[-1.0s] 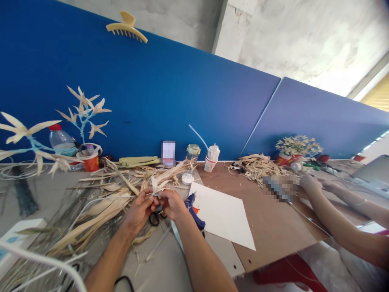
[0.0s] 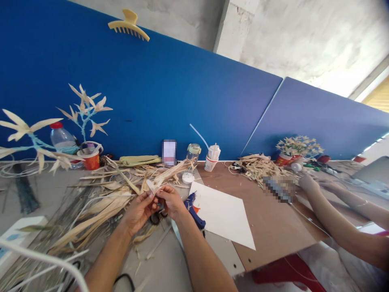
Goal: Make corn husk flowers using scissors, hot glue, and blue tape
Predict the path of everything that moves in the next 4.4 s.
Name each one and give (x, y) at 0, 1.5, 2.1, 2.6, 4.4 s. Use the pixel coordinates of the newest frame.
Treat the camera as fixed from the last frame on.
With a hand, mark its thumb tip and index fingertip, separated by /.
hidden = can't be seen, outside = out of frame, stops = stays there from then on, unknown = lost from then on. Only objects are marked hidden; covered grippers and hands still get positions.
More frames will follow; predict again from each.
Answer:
light blue tape strip: (177, 233) (200, 252) (182, 253) (185, 234) (157, 236)
blue hot glue gun: (194, 211) (194, 211) (188, 206) (216, 185) (171, 200)
left hand: (157, 195)/(155, 195) (150, 194)/(146, 193) (153, 199)/(150, 197) (150, 195)/(146, 195) (153, 196)/(153, 193)
right hand: (156, 192)/(158, 192) (197, 209)/(198, 203) (190, 222)/(193, 209) (215, 191)/(217, 191) (167, 208)/(164, 207)

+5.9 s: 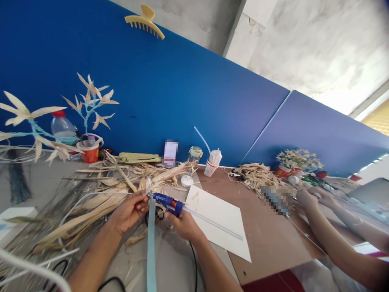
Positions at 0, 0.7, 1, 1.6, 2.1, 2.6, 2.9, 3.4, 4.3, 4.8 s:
corn husk flower: (148, 187) (149, 186) (149, 186) (149, 186) (150, 187) (150, 187) (154, 189) (155, 190) (159, 189) (167, 191)
light blue tape strip: (151, 242) (155, 243) (152, 243) (153, 244) (155, 246) (156, 244) (153, 246) (152, 248) (150, 247) (152, 250)
blue hot glue gun: (170, 204) (175, 202) (173, 203) (170, 205) (191, 204) (199, 211) (202, 213) stops
left hand: (148, 196)/(145, 197) (148, 196)/(144, 197) (148, 195)/(144, 196) (149, 195)/(146, 197) (149, 195)/(147, 193) (149, 195)/(145, 193) (152, 197)/(149, 195) (156, 196)/(152, 194) (151, 198)/(156, 195) (157, 201)/(162, 199)
right hand: (166, 213)/(163, 212) (169, 210)/(165, 208) (168, 213)/(165, 211) (167, 214)/(165, 212) (191, 214)/(192, 208) (204, 210)/(202, 205) (167, 199)/(163, 208) (153, 200)/(154, 199) (157, 198)/(158, 200) (163, 194)/(166, 197)

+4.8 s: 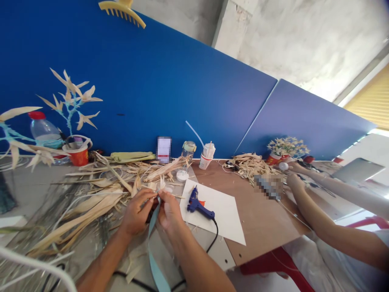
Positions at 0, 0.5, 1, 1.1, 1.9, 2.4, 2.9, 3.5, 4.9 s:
corn husk flower: (162, 187) (153, 192) (152, 193) (152, 193) (150, 191) (150, 191) (152, 191) (150, 193) (152, 189)
light blue tape strip: (150, 245) (157, 250) (158, 251) (158, 251) (163, 252) (163, 253) (162, 254) (162, 255) (158, 255)
left hand: (152, 198)/(157, 195) (153, 197)/(154, 196) stops
right hand: (158, 190)/(161, 193) (150, 198)/(151, 202) (150, 200)/(153, 202) (150, 199)/(153, 203) (150, 199)/(153, 204) (148, 200)/(150, 202) (150, 200)/(152, 203) (148, 205)/(153, 206) (154, 202)/(156, 203)

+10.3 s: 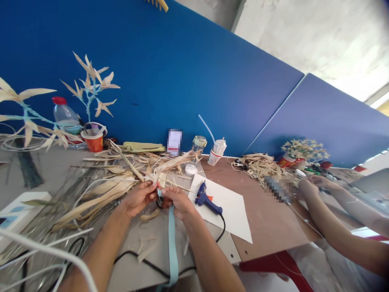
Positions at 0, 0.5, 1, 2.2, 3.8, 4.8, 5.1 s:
corn husk flower: (157, 180) (157, 181) (159, 181) (164, 176) (152, 173) stops
light blue tape strip: (173, 243) (174, 244) (173, 246) (173, 245) (164, 241) (166, 237) (169, 234)
black-handled scissors: (160, 204) (160, 204) (160, 204) (160, 204) (160, 204) (154, 208) (170, 204)
left hand: (160, 184)/(160, 186) (160, 187)/(159, 193) (164, 188)/(156, 195) (165, 190)/(166, 188) (153, 183)/(154, 182) stops
right hand: (161, 191)/(165, 196) (158, 197)/(162, 199) (157, 201)/(159, 201) (161, 194)/(163, 195) (172, 189)/(169, 196) (164, 201)/(163, 200) (175, 192)/(175, 189)

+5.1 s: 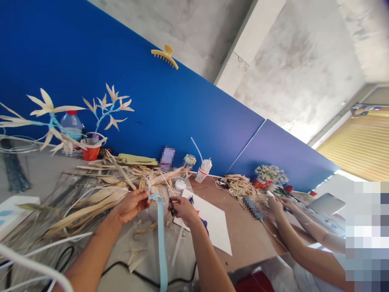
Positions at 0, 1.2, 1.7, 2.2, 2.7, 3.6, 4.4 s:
corn husk flower: (150, 184) (150, 185) (151, 185) (153, 185) (153, 187) (155, 195) (154, 193)
light blue tape strip: (162, 243) (160, 246) (153, 247) (159, 247) (167, 248) (170, 252) (170, 253)
black-handled scissors: (172, 206) (173, 211) (163, 215) (168, 219) stops
left hand: (152, 194)/(151, 193) (151, 194)/(150, 192) (151, 194)/(153, 191) (154, 195)/(154, 192) (154, 195)/(154, 193) (161, 201)/(157, 203) (161, 201)/(156, 202)
right hand: (168, 204)/(168, 201) (170, 214)/(168, 211) (158, 218)/(159, 218) (164, 189)/(160, 198) (158, 199)/(163, 201) (161, 204)/(166, 207) (159, 205)/(164, 207)

